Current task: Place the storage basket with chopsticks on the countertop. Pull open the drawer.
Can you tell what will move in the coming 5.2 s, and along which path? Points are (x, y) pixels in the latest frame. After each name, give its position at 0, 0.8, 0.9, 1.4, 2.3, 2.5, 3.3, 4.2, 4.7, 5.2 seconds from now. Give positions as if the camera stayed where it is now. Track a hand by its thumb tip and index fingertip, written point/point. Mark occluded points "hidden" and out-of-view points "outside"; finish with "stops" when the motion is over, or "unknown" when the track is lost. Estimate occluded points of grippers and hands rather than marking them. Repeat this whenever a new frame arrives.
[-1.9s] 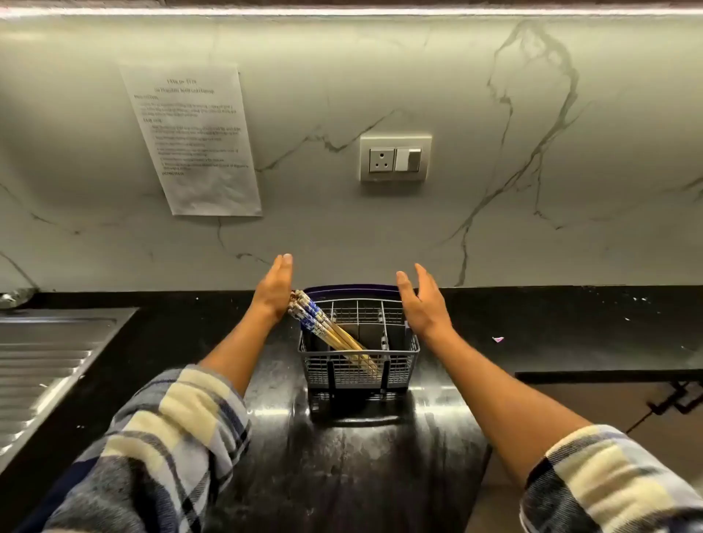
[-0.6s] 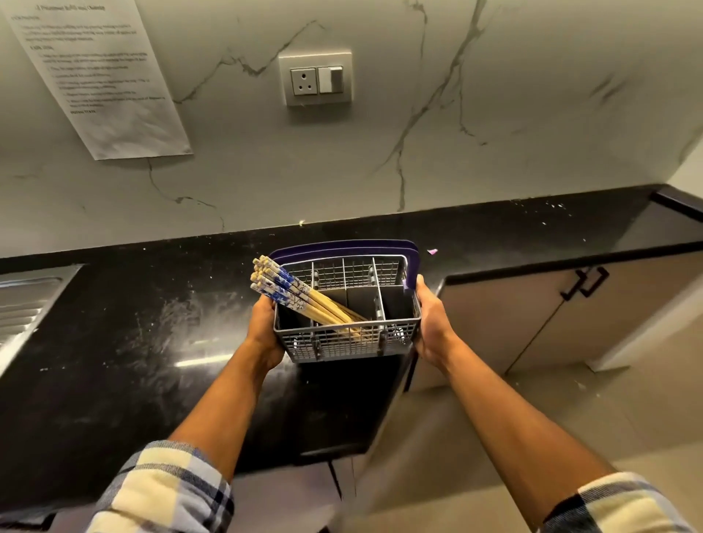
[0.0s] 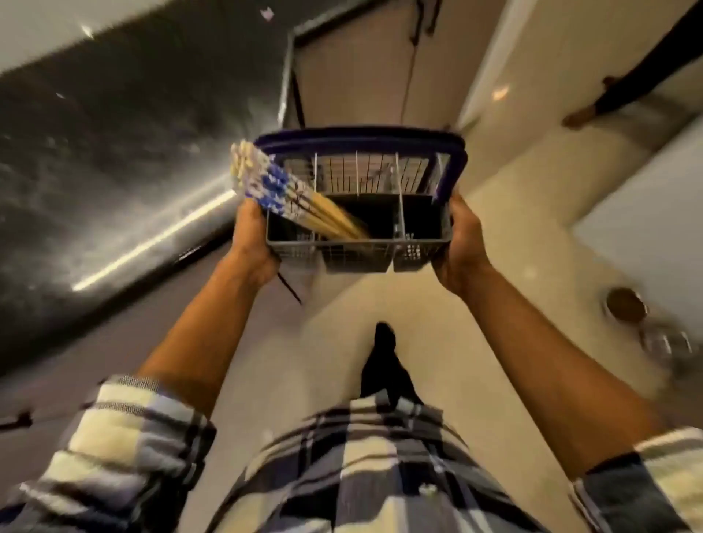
gray cutlery basket with purple handle: (358, 207) outside outside outside hidden hidden hidden hidden hidden hidden
left hand: (264, 181)/(296, 186) outside outside outside unknown
right hand: (442, 178)/(403, 178) outside outside unknown

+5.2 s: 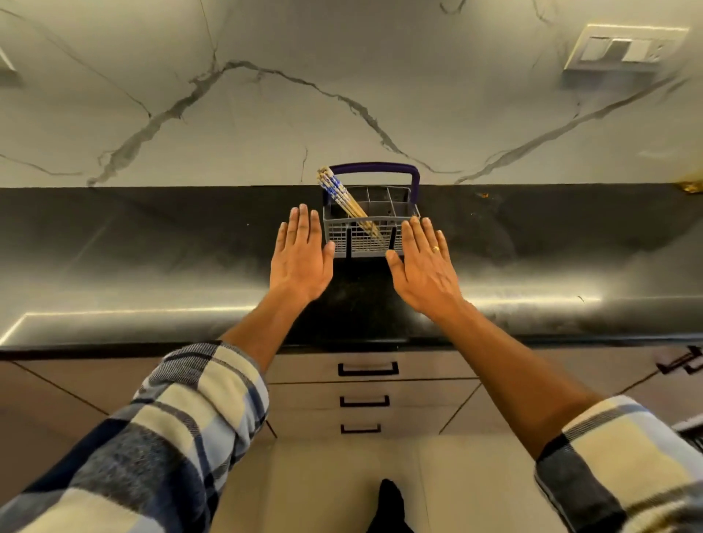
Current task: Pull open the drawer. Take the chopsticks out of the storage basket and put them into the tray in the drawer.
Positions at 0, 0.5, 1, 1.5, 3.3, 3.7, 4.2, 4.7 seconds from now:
kitchen drawer with black handle: (368, 367) (368, 367) (368, 367) (368, 363) (380, 419) stops
left hand: (327, 238)/(308, 208) (361, 359)/(343, 325) (363, 388)/(362, 359) (371, 368)/(367, 368) unknown
right hand: (393, 248)/(410, 221) (402, 378)/(413, 344) (387, 395)/(381, 360) (368, 370)/(370, 369) unknown

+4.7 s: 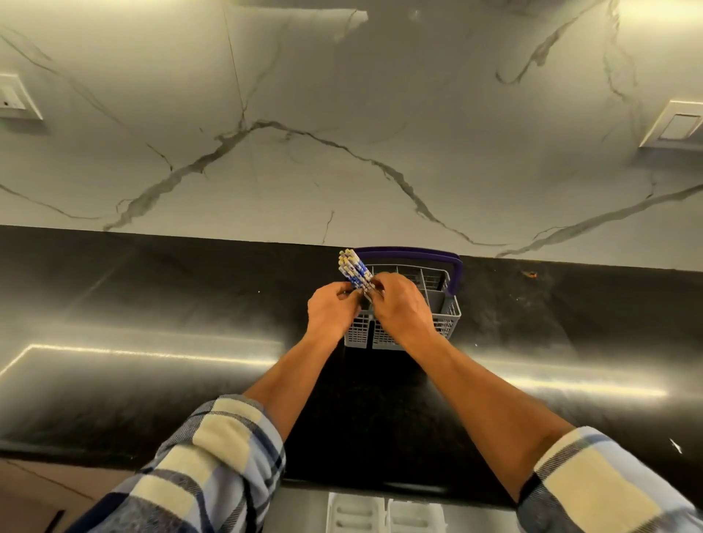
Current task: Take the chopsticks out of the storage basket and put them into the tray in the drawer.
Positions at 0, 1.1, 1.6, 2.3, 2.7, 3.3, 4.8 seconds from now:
pair of blue-patterned wooden chopsticks: hidden hidden hidden hidden hidden (388, 264) (458, 485)
pair of blue-patterned wooden chopsticks: (368, 291) (372, 265) (373, 262) (261, 214) (297, 227) (370, 269) (414, 440)
left hand: (360, 290)/(361, 290) (365, 239)/(365, 232) (362, 230)/(363, 227) (238, 178)/(240, 170) (283, 194)/(288, 187) (376, 216)/(380, 213) (416, 376)/(420, 368)
right hand: (370, 289)/(371, 290) (376, 242)/(370, 238) (379, 248)/(375, 244) (354, 287)/(362, 284) (369, 243)/(371, 244) (389, 214)/(382, 210) (417, 428)/(413, 428)

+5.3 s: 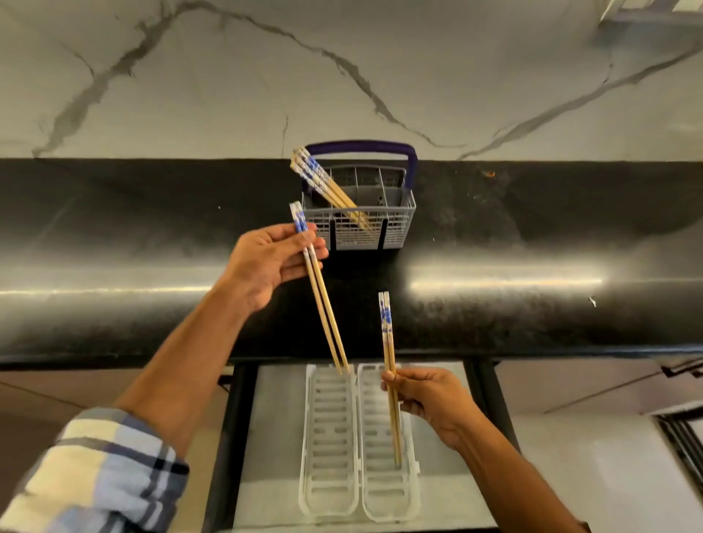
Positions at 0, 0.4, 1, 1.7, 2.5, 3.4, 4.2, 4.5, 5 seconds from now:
pair of blue-patterned wooden chopsticks: (391, 376) (386, 438) (366, 440) (366, 438) (360, 429) stops
pair of blue-patterned wooden chopsticks: (320, 288) (312, 296) (286, 308) (288, 308) (314, 262) (337, 243) (321, 434) (321, 430) (315, 439)
left hand: (312, 237)/(317, 232) (299, 252)/(306, 245) (276, 266)/(282, 258) (275, 265)/(283, 257) (304, 206)/(312, 199) (334, 177)/(341, 170) (319, 390)/(323, 380) (321, 394)/(318, 383) (302, 421)/(300, 408)
right hand: (389, 376)/(382, 378) (380, 444)/(378, 442) (373, 434)/(369, 443) (374, 441)/(366, 438) (367, 282)/(363, 271) (342, 241)/(330, 244) (322, 430)/(315, 430) (321, 428)/(313, 428) (316, 434)/(312, 443)

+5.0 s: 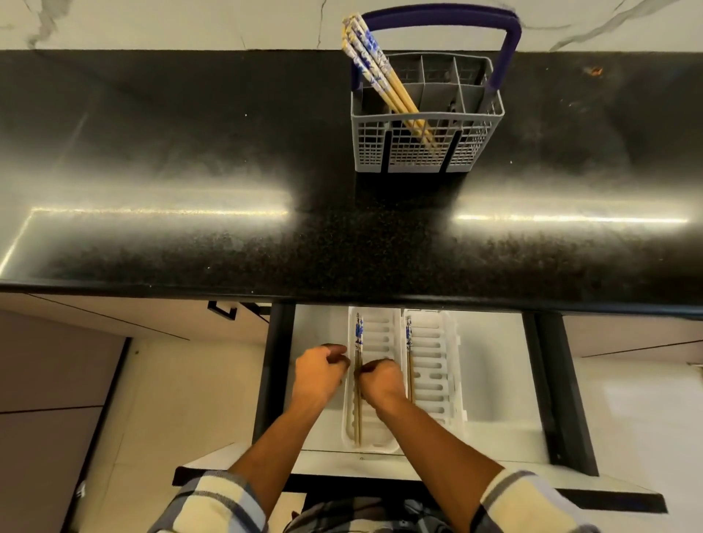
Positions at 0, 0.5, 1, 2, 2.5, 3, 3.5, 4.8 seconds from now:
pair of blue-patterned wooden chopsticks: (358, 379) (353, 378) (353, 378) hidden hidden hidden hidden (382, 376)
pair of blue-patterned wooden chopsticks: hidden hidden hidden hidden (379, 23) outside hidden (504, 325)
left hand: (345, 361)/(342, 347) (342, 366)/(343, 354) (343, 364)/(343, 354) (344, 40)/(338, 35) (363, 53)/(367, 56) outside outside (480, 268)/(481, 257)
right hand: (359, 374)/(355, 382) (360, 368)/(365, 364) (362, 368)/(363, 365) (377, 24)/(373, 26) (373, 47)/(368, 48) outside outside (468, 341)/(460, 338)

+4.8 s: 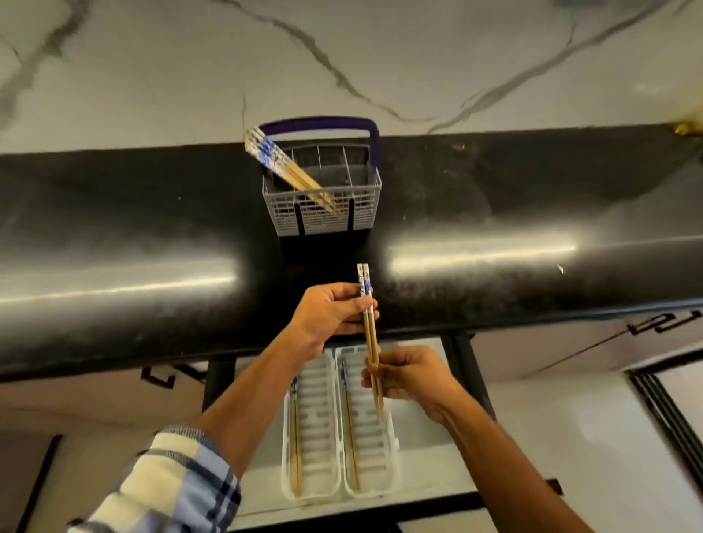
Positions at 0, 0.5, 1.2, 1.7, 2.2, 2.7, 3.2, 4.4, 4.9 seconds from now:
pair of blue-patterned wooden chopsticks: (371, 342) (361, 417) (357, 418) (356, 412) (354, 413) (344, 410) (344, 410) hidden hidden
pair of blue-patterned wooden chopsticks: hidden hidden hidden hidden hidden hidden hidden (266, 154) (201, 46)
left hand: (368, 302)/(371, 294) (359, 390)/(358, 381) (351, 375)/(348, 371) (351, 378)/(350, 380) (348, 375)/(346, 377) (345, 348)/(344, 342) (284, 209)/(274, 187) (238, 119)/(248, 133) outside
right hand: (372, 366)/(366, 364) (369, 441)/(362, 450) (360, 419)/(363, 416) (362, 422)/(360, 421) (359, 425)/(357, 423) (341, 367)/(341, 369) (295, 228)/(302, 207) (263, 139)/(262, 152) (224, 89)/(211, 82)

